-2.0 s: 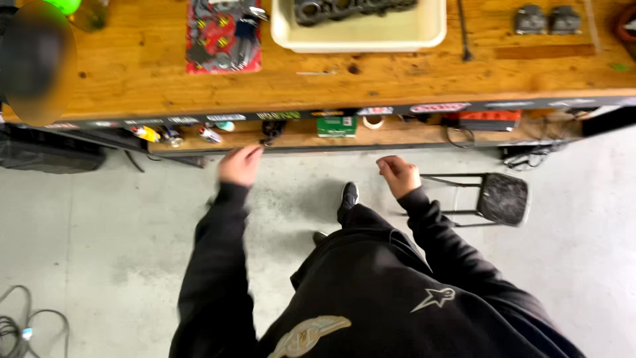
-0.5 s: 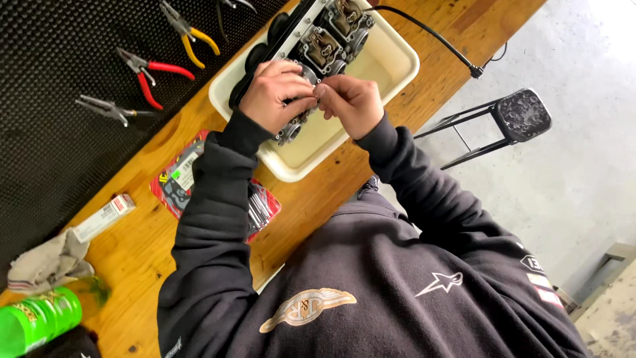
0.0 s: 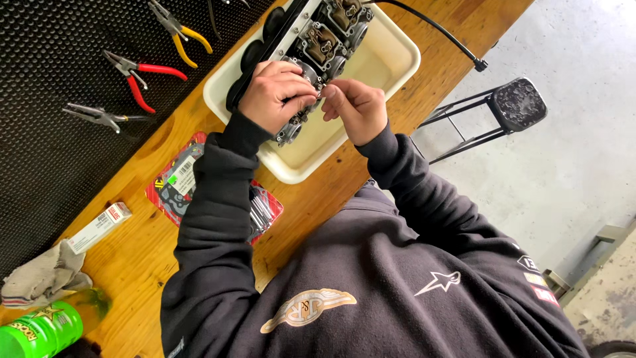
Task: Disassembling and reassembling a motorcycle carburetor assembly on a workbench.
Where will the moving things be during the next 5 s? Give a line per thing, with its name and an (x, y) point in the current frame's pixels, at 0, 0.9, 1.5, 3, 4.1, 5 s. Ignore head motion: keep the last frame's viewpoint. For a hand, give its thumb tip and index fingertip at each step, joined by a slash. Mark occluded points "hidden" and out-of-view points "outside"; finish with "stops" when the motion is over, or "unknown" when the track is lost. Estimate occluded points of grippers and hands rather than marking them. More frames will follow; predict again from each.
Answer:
right hand: (329, 88)/(323, 95) (328, 93)/(322, 102) (327, 98)/(328, 95) (321, 112)/(330, 103) (317, 115)/(326, 110) (317, 108)/(336, 106)

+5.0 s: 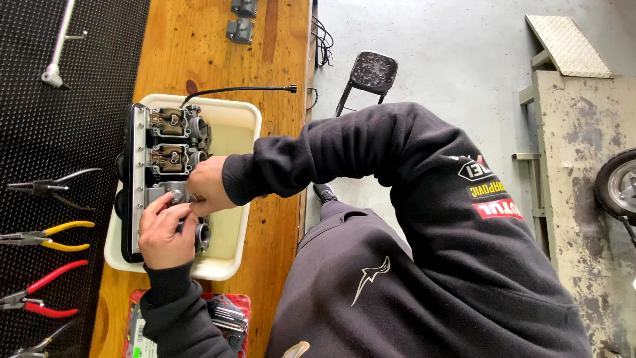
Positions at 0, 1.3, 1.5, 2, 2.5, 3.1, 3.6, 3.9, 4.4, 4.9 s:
small metal hex key: (192, 200) hidden hidden hidden hidden hidden hidden hidden hidden (181, 215)
right hand: (193, 211)/(210, 196) (186, 220)/(207, 233) (189, 217)/(204, 232) (198, 209)/(209, 202) (187, 218)/(214, 189) (184, 205)/(188, 200) (178, 213)/(219, 210) (188, 214)/(218, 215) (200, 209)/(203, 199) (199, 212)/(183, 214)

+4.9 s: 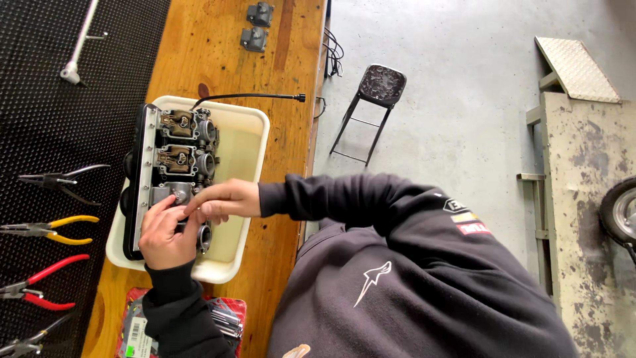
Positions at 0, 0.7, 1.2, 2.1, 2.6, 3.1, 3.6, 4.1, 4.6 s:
small metal hex key: (186, 215) hidden hidden (198, 213) (200, 205) hidden hidden hidden (204, 197)
left hand: (199, 208)/(193, 214) (198, 206)/(193, 212) (200, 207)/(195, 212) (189, 208)/(183, 210) (195, 210)/(180, 215) (200, 203)/(183, 208) (192, 206)/(188, 206) (185, 212)/(187, 211) (192, 208)/(188, 212)
right hand: (204, 213)/(188, 214) (184, 210)/(191, 218) (185, 195)/(194, 215) (199, 222)/(188, 210) (205, 196)/(190, 210) (188, 209)/(207, 218) (195, 217)/(190, 219) (200, 220)/(184, 223) (208, 201)/(189, 207)

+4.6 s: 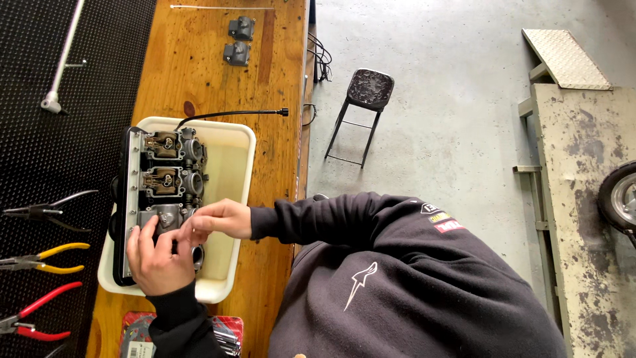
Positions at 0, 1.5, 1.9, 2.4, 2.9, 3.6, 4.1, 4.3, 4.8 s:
small metal hex key: (189, 221) hidden hidden (156, 186) (135, 198) (142, 197) (146, 196) (147, 199) (149, 208)
left hand: (179, 232)/(175, 236) (179, 234)/(174, 230) (182, 227)/(178, 228) (178, 235)/(172, 235) (176, 237)/(170, 246) (138, 220)/(130, 211) (151, 214)/(149, 207) (152, 212)/(153, 213) (153, 210)/(148, 208)
right hand: (193, 225)/(174, 231) (178, 233)/(187, 245) (181, 223)/(200, 236) (157, 173)/(181, 195) (133, 193)/(158, 212) (149, 216)/(145, 206) (144, 188)/(143, 200) (136, 208)/(135, 207) (157, 197)/(144, 200)

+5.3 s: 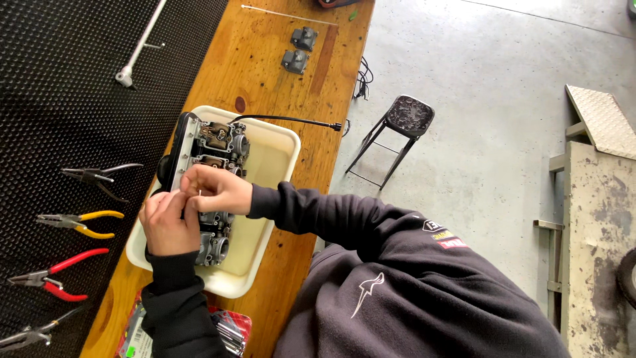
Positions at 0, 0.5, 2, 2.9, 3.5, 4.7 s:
small metal hex key: (192, 194) (197, 194) (191, 196) (199, 187) (221, 188) (219, 189)
left hand: (191, 195)/(190, 199) (197, 196)/(190, 192) (194, 195)/(190, 195) (195, 194)/(192, 191) (219, 197)/(205, 188) (222, 199)/(220, 200)
right hand: (187, 204)/(179, 190) (206, 183)/(193, 189) (197, 198)/(191, 192) (200, 179)/(206, 199) (221, 181)/(227, 199) (219, 181)/(223, 198)

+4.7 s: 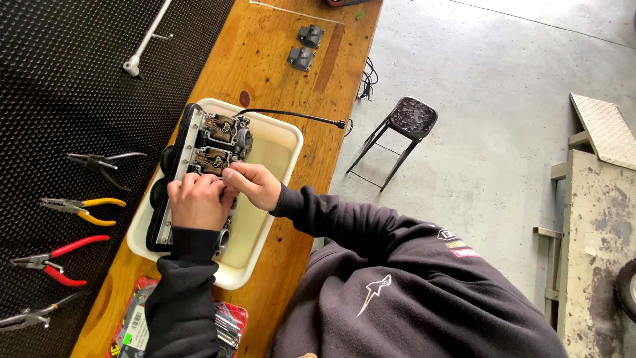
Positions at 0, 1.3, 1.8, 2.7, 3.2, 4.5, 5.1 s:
right hand: (225, 172)/(229, 189) (222, 189)/(216, 188) (233, 188)/(220, 207) (242, 171)/(229, 180) (221, 192)/(223, 187) (227, 187)/(219, 177) (233, 170)/(227, 178)

